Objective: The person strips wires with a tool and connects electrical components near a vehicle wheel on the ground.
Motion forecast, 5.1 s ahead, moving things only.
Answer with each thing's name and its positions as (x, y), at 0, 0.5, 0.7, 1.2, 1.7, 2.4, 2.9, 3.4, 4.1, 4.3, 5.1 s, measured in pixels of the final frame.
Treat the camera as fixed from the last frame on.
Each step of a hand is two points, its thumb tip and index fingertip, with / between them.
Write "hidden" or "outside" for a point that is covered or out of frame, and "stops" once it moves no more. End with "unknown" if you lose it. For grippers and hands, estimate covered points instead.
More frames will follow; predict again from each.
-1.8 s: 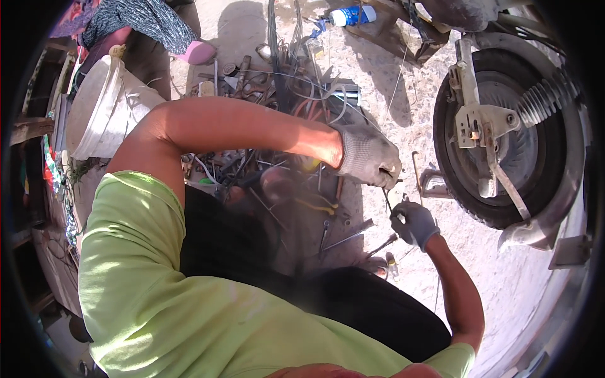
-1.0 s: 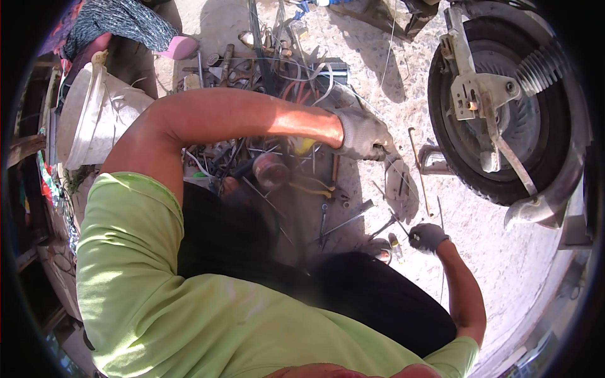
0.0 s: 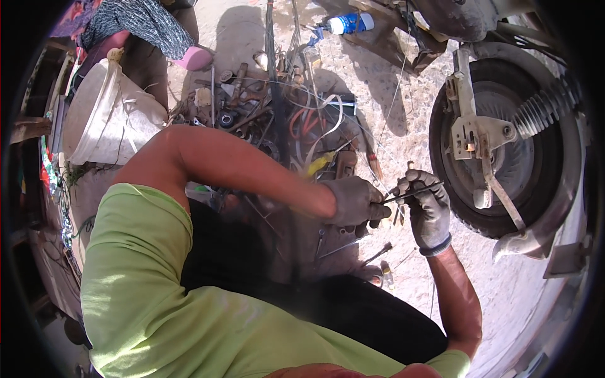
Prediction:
short black cable sleeve: (409, 194) (403, 184) (402, 188) (401, 186) (421, 187) (415, 193) (416, 191) (415, 193) (412, 194) (411, 195) (406, 195)
yellow and black pliers: (318, 216) (318, 216) (318, 216) (331, 219) (396, 134) (390, 129) (399, 137) (415, 133) (400, 137) (397, 139) (381, 144)
left hand: (383, 211)/(367, 219) (364, 222)/(349, 210) (317, 214)/(316, 203) (312, 212)/(311, 207) (334, 179)/(326, 183) (343, 163)/(348, 142) (326, 175)/(336, 164) (333, 176)/(359, 167) (332, 170)/(352, 167) (331, 170)/(346, 166) (322, 173)/(343, 164)
right hand: (420, 186)/(408, 177) (430, 175)/(413, 161) (428, 174)/(406, 162) (423, 169)/(402, 159) (444, 170)/(422, 159) (431, 171)/(407, 164) (426, 167)/(402, 163) (422, 163)/(395, 161) (419, 163)/(390, 162) (417, 164)/(389, 163) (410, 164)/(385, 163)

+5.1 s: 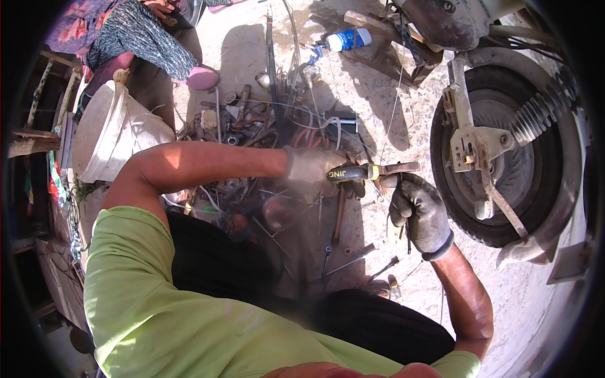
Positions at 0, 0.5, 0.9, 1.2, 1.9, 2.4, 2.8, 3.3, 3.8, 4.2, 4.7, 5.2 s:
left hand: (326, 193)/(347, 182) (333, 192)/(337, 182) (335, 195)/(340, 183) (338, 202)/(365, 192) (330, 194)/(349, 185) (329, 193)/(332, 183) (337, 196)/(349, 185) (332, 192)/(342, 181) (348, 195)/(357, 180) (352, 196)/(366, 179) (348, 193)/(353, 172) (341, 187)/(336, 170)
right hand: (409, 181)/(385, 181) (409, 183)/(386, 184) (409, 182)/(388, 181) (407, 183)/(390, 182) (404, 184)/(394, 184) (399, 188)/(389, 189) (408, 182)/(393, 183) (411, 180)/(394, 186) (413, 178)/(396, 178) (418, 176)/(406, 172) stops

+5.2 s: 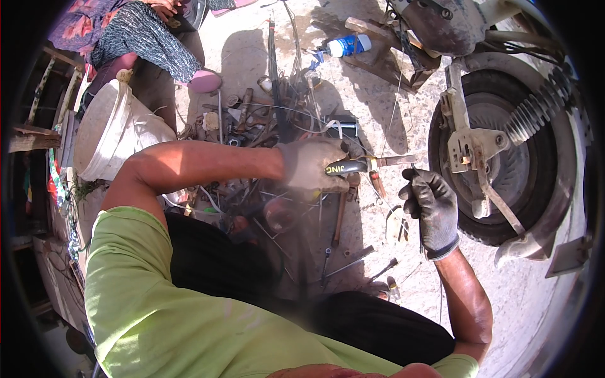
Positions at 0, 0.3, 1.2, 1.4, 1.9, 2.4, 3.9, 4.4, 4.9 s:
short black cable sleeve: (417, 208) (416, 208) (412, 208) (405, 205) (397, 209) (417, 202) (411, 217) (402, 216) (384, 229)
yellow and black pliers: (369, 164) (366, 170) (362, 162) (361, 160) (360, 161) (369, 175) hidden (327, 203) (327, 203)
left hand: (342, 188)/(337, 172) (339, 196)/(332, 188) (343, 166)/(341, 154) (348, 179)/(344, 162) (344, 167)/(344, 153) (340, 194)/(333, 192) (305, 215)/(306, 208) (369, 227)/(369, 228) (372, 221)/(364, 221)
right hand: (418, 177)/(408, 175) (415, 180)/(406, 179) (410, 180)/(397, 179) (407, 182)/(396, 180) (402, 188)/(392, 188) (410, 189)/(411, 180) (415, 203)/(412, 195) (427, 214)/(421, 204) (396, 244)/(392, 238)

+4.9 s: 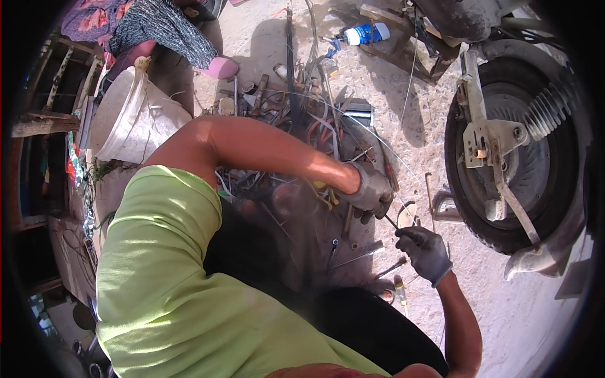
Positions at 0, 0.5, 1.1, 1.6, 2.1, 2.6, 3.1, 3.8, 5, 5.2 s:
short black cable sleeve: (392, 223) (417, 209) (427, 210) (422, 210) (420, 209) (419, 208) (419, 208) (416, 197) (414, 191) (402, 205)
thin steel cable: (408, 93) (408, 93) (408, 93) (400, 102) (403, 100) (404, 99) (404, 99) (411, 102) (411, 111) (407, 120)
left hand: (380, 214)/(373, 214) (394, 180)/(393, 177) (398, 205)/(395, 212) (409, 133)/(410, 141) (413, 113)/(415, 124) (412, 111)/(412, 125) (412, 110)/(413, 124) (413, 147)/(412, 155) (416, 182)/(417, 188) (414, 180)/(407, 189)
right hand: (404, 241)/(400, 234) (418, 227)/(411, 224) (426, 220)/(418, 215) (423, 222)/(413, 218) (420, 222)/(410, 216) (419, 221)/(410, 215) (418, 221)/(410, 214) (418, 215)/(409, 207) (408, 213)/(394, 211) (394, 242)/(383, 242)

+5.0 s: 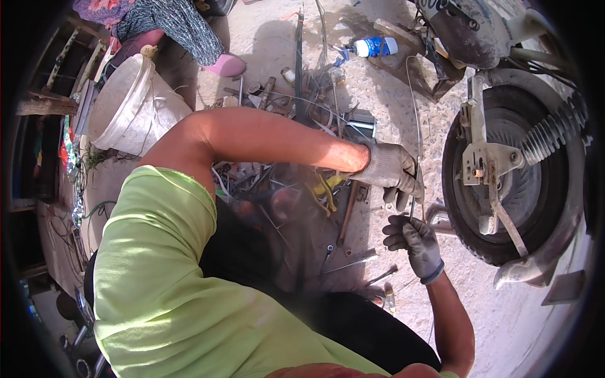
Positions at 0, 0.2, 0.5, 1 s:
short black cable sleeve: (413, 203) (402, 216) hidden hidden
thin steel cable: (417, 128) (414, 137) (417, 147) (436, 141)
left hand: (417, 195)/(416, 201) (415, 193)/(408, 201) (434, 101)/(428, 113) (452, 84)/(448, 95)
right hand: (406, 223)/(392, 221) (390, 250)/(379, 250) (370, 273)/(367, 275) (368, 285)/(364, 279)

